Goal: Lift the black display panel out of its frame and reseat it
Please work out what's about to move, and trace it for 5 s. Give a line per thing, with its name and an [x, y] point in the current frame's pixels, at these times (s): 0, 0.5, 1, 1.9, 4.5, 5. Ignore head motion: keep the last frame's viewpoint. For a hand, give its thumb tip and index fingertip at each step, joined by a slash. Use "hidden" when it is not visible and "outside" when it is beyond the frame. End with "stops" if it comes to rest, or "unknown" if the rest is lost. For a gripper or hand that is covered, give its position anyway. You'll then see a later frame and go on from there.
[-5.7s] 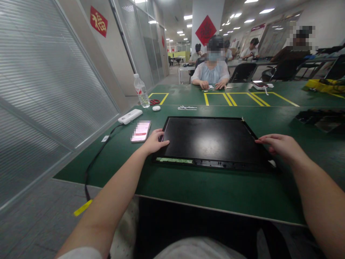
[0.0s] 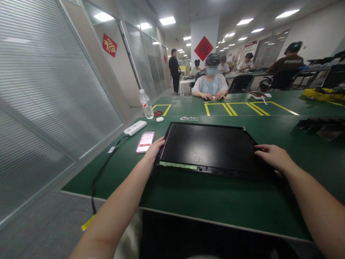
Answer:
black display panel: [210, 147] [210, 147] [212, 146] [211, 146] hidden [292, 136]
left hand: [166, 141]/[166, 137] [170, 143]/[166, 136] [170, 138]/[169, 137] [173, 145]/[170, 139] [163, 151]/[169, 143] [167, 149]/[170, 144]

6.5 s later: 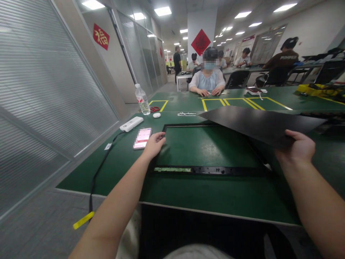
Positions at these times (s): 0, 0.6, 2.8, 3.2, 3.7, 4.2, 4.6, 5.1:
black display panel: hidden [217, 133] [204, 138] [204, 139] stops
left hand: [166, 139]/[166, 135] [158, 131]/[161, 128] [157, 136]/[158, 132] [159, 137]/[158, 133] unknown

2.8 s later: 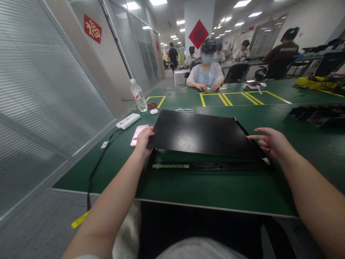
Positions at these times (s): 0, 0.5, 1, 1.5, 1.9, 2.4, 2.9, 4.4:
right hand: [256, 130]/[256, 131] [255, 130]/[256, 131] [253, 132]/[255, 133] [251, 133]/[250, 135] [251, 136]/[249, 136] [250, 139]/[250, 139] stops

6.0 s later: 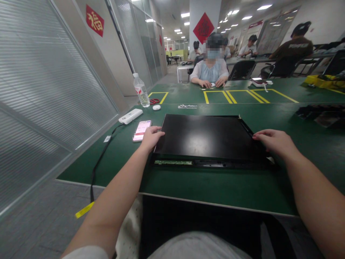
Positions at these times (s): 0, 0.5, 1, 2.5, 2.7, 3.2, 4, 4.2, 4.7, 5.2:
left hand: [165, 133]/[164, 129] [168, 137]/[164, 137] [168, 138]/[163, 137] [166, 139]/[162, 130] [168, 140]/[165, 130] [172, 144]/[169, 128] [168, 156]/[176, 138] stops

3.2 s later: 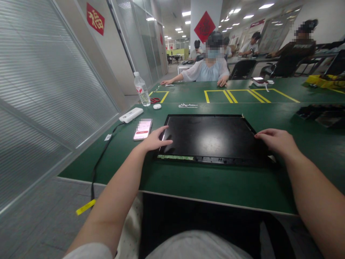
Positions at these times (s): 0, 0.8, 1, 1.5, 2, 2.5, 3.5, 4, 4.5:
left hand: [172, 143]/[170, 127] [168, 154]/[176, 137] [169, 154]/[176, 137] [168, 154]/[176, 136] [168, 153]/[177, 137] [171, 149]/[175, 136] [161, 136]/[164, 134] [162, 132]/[165, 126] [164, 129]/[163, 123]

